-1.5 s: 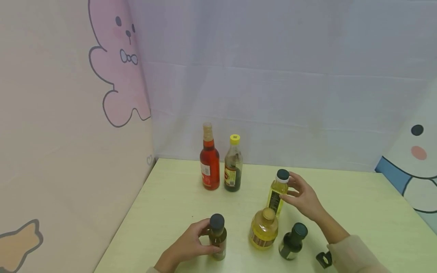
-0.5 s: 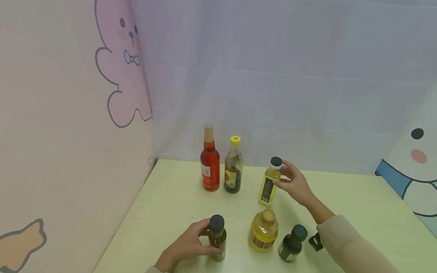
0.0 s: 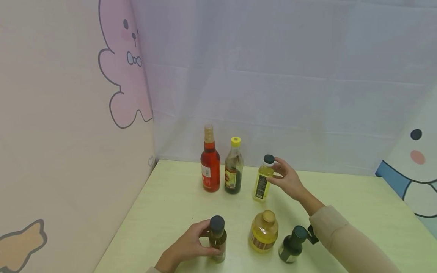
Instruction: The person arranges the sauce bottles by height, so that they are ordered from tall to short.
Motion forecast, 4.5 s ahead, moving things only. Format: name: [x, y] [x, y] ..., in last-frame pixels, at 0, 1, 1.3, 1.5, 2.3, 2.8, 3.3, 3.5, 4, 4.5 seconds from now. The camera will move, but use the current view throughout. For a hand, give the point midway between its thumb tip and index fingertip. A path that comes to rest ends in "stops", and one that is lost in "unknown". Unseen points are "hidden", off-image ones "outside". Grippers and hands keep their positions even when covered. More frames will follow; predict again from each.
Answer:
slim yellow oil bottle with black label: [264, 180] [257, 175] stops
right hand: [268, 168] [262, 164] [260, 163] [260, 163] [259, 162] [259, 162] [260, 163] [261, 163] [265, 164] [270, 167]

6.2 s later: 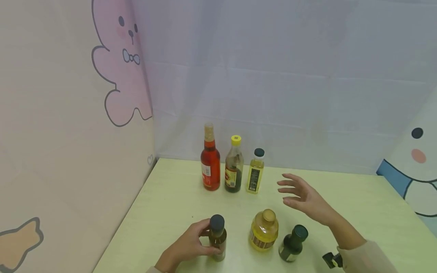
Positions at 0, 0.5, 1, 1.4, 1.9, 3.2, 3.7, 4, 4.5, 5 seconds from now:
black-capped oil bottle with red label: [217, 238] [217, 238] [217, 238] [217, 238] [217, 238] [217, 238] [218, 237] [218, 237] [220, 229] [226, 214]
left hand: [221, 237] [221, 237] [221, 236] [221, 237] [221, 237] [221, 237] [221, 236] [221, 236] [223, 228] [229, 212]
right hand: [282, 187] [281, 194] [277, 204] [281, 210] [289, 220] [298, 232] stops

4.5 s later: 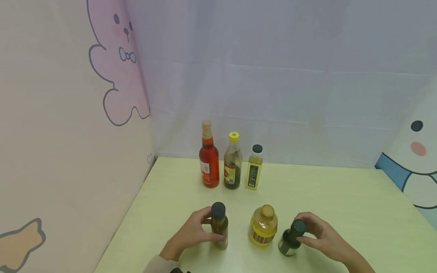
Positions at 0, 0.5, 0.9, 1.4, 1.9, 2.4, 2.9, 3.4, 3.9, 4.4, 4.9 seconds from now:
black-capped oil bottle with red label: [219, 226] [225, 211] [231, 200] [240, 192] [253, 187] [262, 185] [266, 184] [270, 183] [275, 181] [275, 178] [275, 176]
left hand: [222, 224] [228, 209] [233, 197] [243, 187] [254, 183] [264, 183] [268, 181] [273, 180] [277, 178] [278, 176] [278, 173]

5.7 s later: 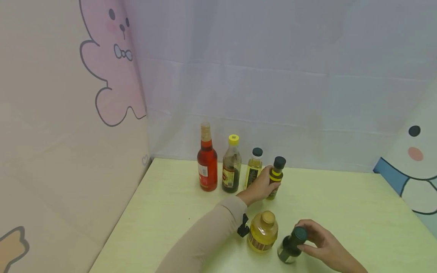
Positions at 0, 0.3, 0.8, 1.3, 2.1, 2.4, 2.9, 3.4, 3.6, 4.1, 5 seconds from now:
left hand: [277, 174] [275, 174] [272, 178] [264, 185] [263, 202] [263, 208] [266, 218] [267, 228] [267, 227] [267, 227] [267, 221]

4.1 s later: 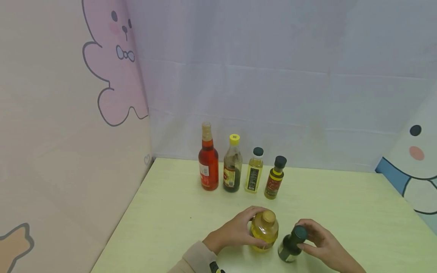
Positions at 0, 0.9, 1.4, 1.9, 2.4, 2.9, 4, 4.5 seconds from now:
round yellow oil bottle with gold cap: [264, 231] [266, 224] [267, 215] [277, 209] [285, 204] [293, 202] [299, 197] [300, 193]
left hand: [268, 226] [268, 220] [270, 210] [280, 203] [289, 199] [297, 199] [302, 192] [302, 188]

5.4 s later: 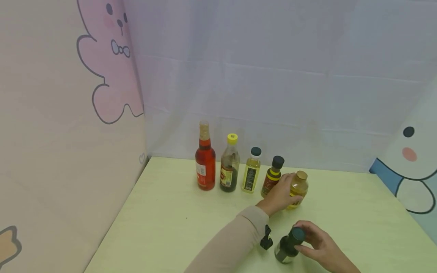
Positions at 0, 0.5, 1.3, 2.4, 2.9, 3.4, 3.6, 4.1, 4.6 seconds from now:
small dark green bottle: [289, 246] [289, 245] [303, 230] [320, 199] [318, 197] stops
left hand: [298, 185] [298, 184] [298, 184] [297, 184] [297, 185] [297, 184] [298, 184] [297, 184] [292, 194]
right hand: [293, 236] [293, 235] [309, 219] [327, 189] [324, 186] [322, 185] [322, 184] [324, 188] [324, 193]

